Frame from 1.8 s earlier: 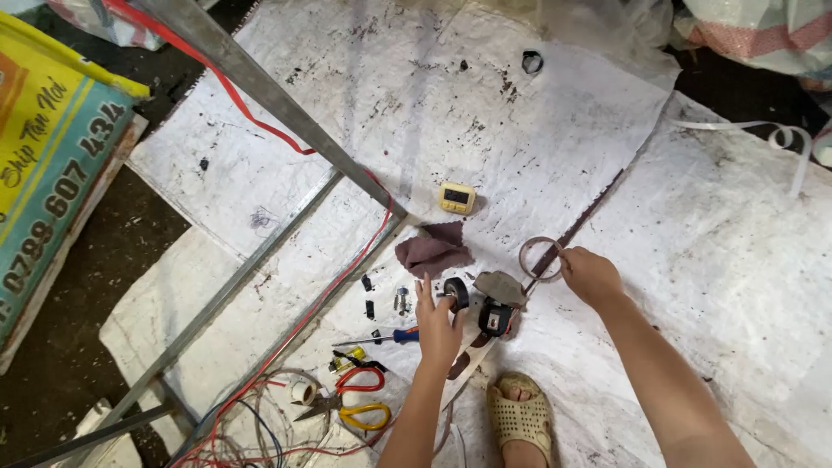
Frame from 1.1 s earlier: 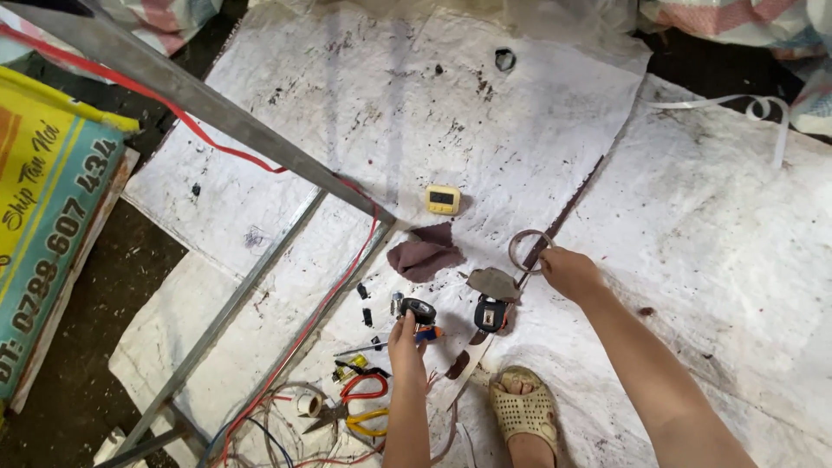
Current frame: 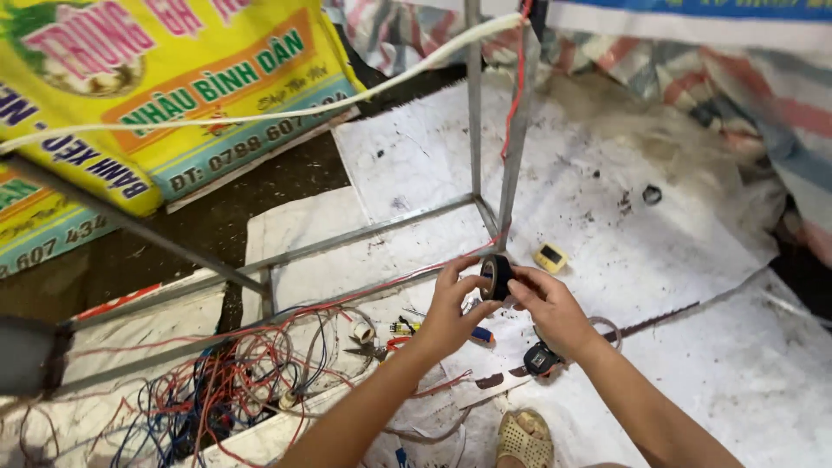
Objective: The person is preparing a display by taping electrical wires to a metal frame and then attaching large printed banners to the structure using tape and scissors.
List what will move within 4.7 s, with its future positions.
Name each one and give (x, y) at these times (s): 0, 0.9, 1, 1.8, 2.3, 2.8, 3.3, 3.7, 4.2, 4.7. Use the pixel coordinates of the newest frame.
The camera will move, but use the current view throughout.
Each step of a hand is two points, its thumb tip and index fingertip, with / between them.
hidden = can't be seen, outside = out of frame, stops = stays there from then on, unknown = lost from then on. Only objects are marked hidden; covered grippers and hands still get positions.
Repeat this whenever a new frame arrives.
black electrical tape roll: (495, 277) (497, 354) (531, 336) (528, 227) (518, 238) (518, 252) (511, 260) (501, 256) (494, 254) (501, 253)
left hand: (501, 306)/(491, 292) (486, 373)/(496, 331) (518, 376)/(523, 327) (513, 250)/(531, 236) (510, 261)/(517, 250) (508, 274)/(515, 266) (510, 283)/(509, 282) (500, 276)/(496, 274) (496, 279)/(494, 271) (505, 275)/(501, 268)
right hand: (510, 283)/(505, 270) (536, 345)/(514, 307) (567, 311)/(543, 282) (543, 256)/(546, 207) (549, 258)/(545, 239) (544, 263)/(547, 261) (531, 257)/(530, 256) (518, 259)/(520, 263) (522, 259)/(524, 239) (517, 271)/(511, 264)

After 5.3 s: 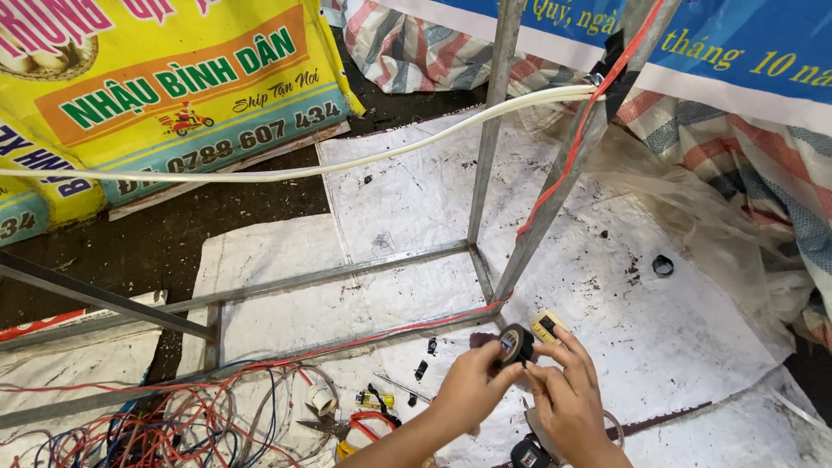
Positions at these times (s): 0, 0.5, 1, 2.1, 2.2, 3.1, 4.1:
black electrical tape roll: (515, 346) (478, 286) (498, 197) (452, 253) (447, 273) (464, 311) (464, 286)
left hand: (518, 370)/(511, 370) (493, 312)/(476, 297) (515, 218)/(490, 209) (487, 274)/(449, 270) (477, 290)/(437, 285) (486, 335)/(463, 314) (476, 306)/(465, 302)
right hand: (528, 378)/(527, 371) (511, 322)/(515, 319) (526, 233)/(534, 230) (498, 272)/(504, 267) (483, 291)/(484, 288) (503, 328)/(502, 331) (511, 334)/(510, 331)

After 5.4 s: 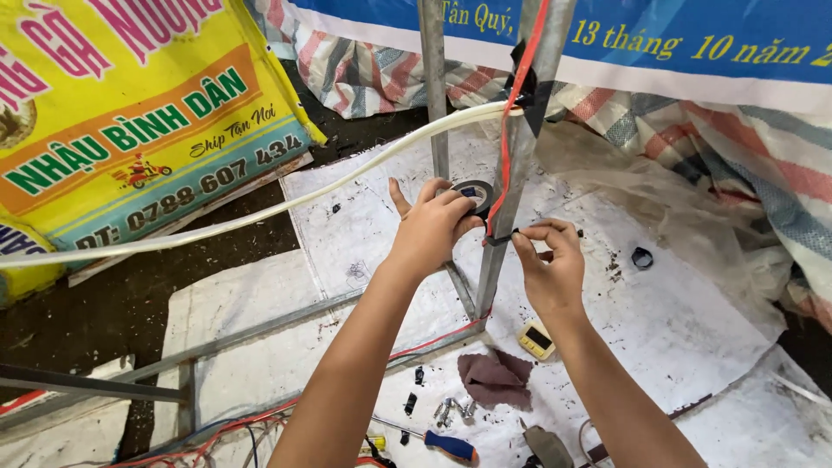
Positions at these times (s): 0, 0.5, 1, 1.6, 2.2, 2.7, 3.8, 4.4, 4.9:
black electrical tape roll: (473, 200) (484, 196) (466, 194) (475, 190) (521, 210) (528, 220) (515, 204) (503, 212) (499, 210)
left hand: (482, 222)/(473, 208) (492, 220)/(484, 206) (481, 210)/(472, 204) (458, 209)/(457, 204) (531, 229)/(515, 224) (531, 234)/(521, 229) (525, 225)/(506, 209) (512, 237)/(495, 219) (506, 234)/(489, 216)
right hand: (511, 234)/(516, 235) (519, 232)/(519, 226) (538, 246)/(556, 232) (625, 417)/(635, 400) (599, 450)/(596, 424) (605, 443)/(611, 427) (397, 432)/(388, 419) outside outside/(461, 436)

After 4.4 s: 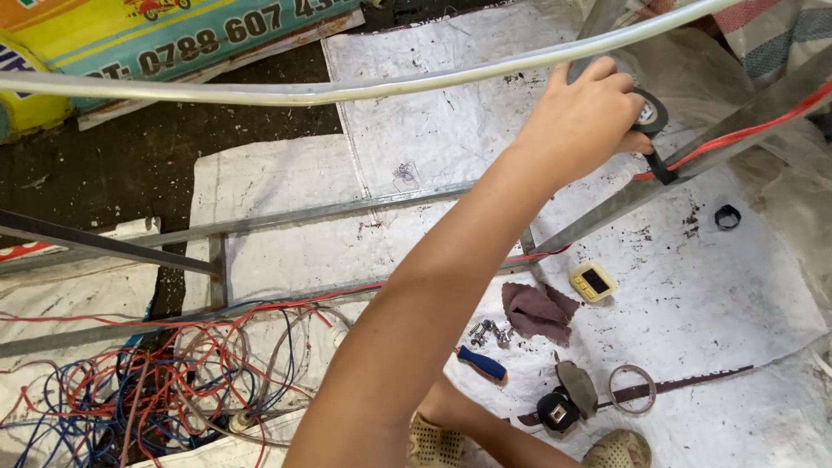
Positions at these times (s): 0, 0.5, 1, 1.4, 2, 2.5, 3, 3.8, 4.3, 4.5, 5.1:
black electrical tape roll: (645, 113) (641, 109) (643, 114) (639, 123) (637, 123) (647, 123) (645, 127) (648, 128) (640, 123) (645, 120) (648, 131)
red and yellow handled scissors: (474, 392) (504, 394) (580, 377) (601, 406) (579, 338) (576, 343) (578, 348) (576, 324) (561, 400) (571, 373) (611, 287)
maroon and grey cloth: (538, 311) (538, 311) (538, 311) (538, 311) (538, 311) (538, 311) (538, 311) (526, 256) (504, 284) stops
left hand: (647, 150)/(627, 122) (640, 145)/(620, 116) (646, 147)/(627, 118) (644, 146)/(622, 120) (641, 146)/(618, 127) (651, 147)/(627, 127) (651, 160)/(625, 134) (647, 155)/(630, 127) (637, 149)/(623, 122) (643, 150)/(629, 123) (649, 171)/(626, 146)
right hand: (389, 399)/(376, 386) (500, 407)/(489, 357) (605, 399)/(587, 380) (627, 390)/(614, 380) (594, 367)/(580, 372) (583, 370)/(593, 352) (569, 360)/(579, 322) (551, 326)/(583, 279) (541, 421)/(571, 364) (546, 397)/(576, 334) (577, 288)/(617, 248)

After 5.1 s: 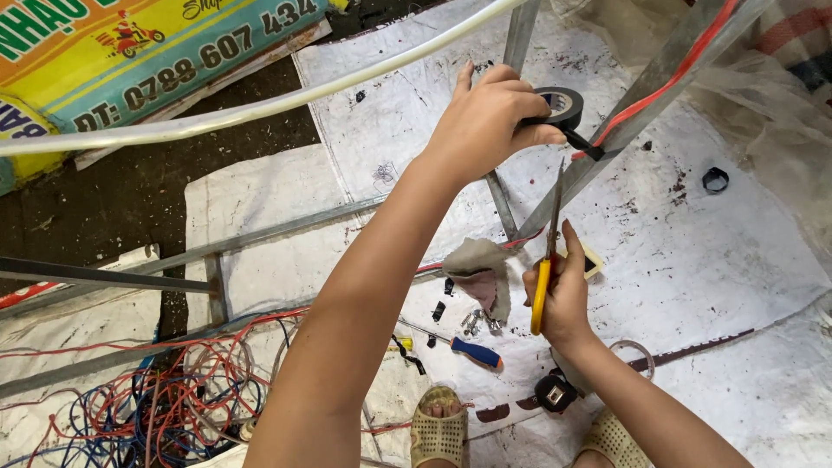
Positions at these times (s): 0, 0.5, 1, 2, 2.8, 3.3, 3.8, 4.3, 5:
black electrical tape roll: (556, 108) (559, 113) (564, 117) (559, 119) (560, 119) (563, 117) (456, 156) (418, 313) (410, 331)
red and yellow handled scissors: (547, 264) (546, 255) (548, 240) (550, 225) (554, 220) (556, 220) (556, 270) (593, 368) (609, 367)
left hand: (562, 147)/(542, 125) (560, 150)/(546, 124) (564, 148)/(549, 124) (560, 151)/(545, 129) (561, 152)/(547, 130) (563, 153)/(544, 130) (465, 180)/(450, 166) (431, 332)/(419, 323) (457, 296)/(457, 283)
right hand: (527, 269)/(566, 224) (528, 262)/(569, 218) (528, 247)/(577, 207) (532, 227)/(589, 193) (532, 218)/(589, 181) (539, 216)/(595, 182) (533, 272)/(588, 229) (569, 380)/(616, 342) (605, 392)/(617, 351)

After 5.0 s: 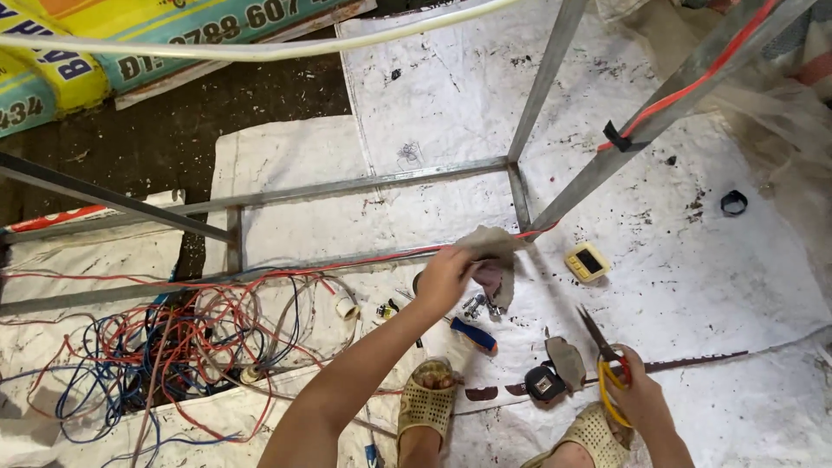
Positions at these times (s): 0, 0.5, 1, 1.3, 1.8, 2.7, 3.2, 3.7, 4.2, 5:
red and yellow handled scissors: (611, 361) (639, 378) (641, 382) (652, 360) (655, 355) (658, 365) (629, 349) (618, 357) (609, 364) (614, 365)
left hand: (476, 267)/(478, 255) (630, 195)/(611, 126) (635, 177)/(622, 120) (625, 160)/(617, 126) (638, 152)/(622, 139) (432, 272)/(419, 277) (399, 324)/(397, 315) (400, 327)/(396, 316) (414, 305)/(413, 298) (393, 312)/(391, 304)
right hand: (604, 384)/(621, 347) (635, 399)/(655, 376) (639, 405)/(657, 380) (645, 380)/(666, 358) (639, 363)/(662, 352) (643, 369)/(679, 364) (619, 366)/(654, 344) unknown

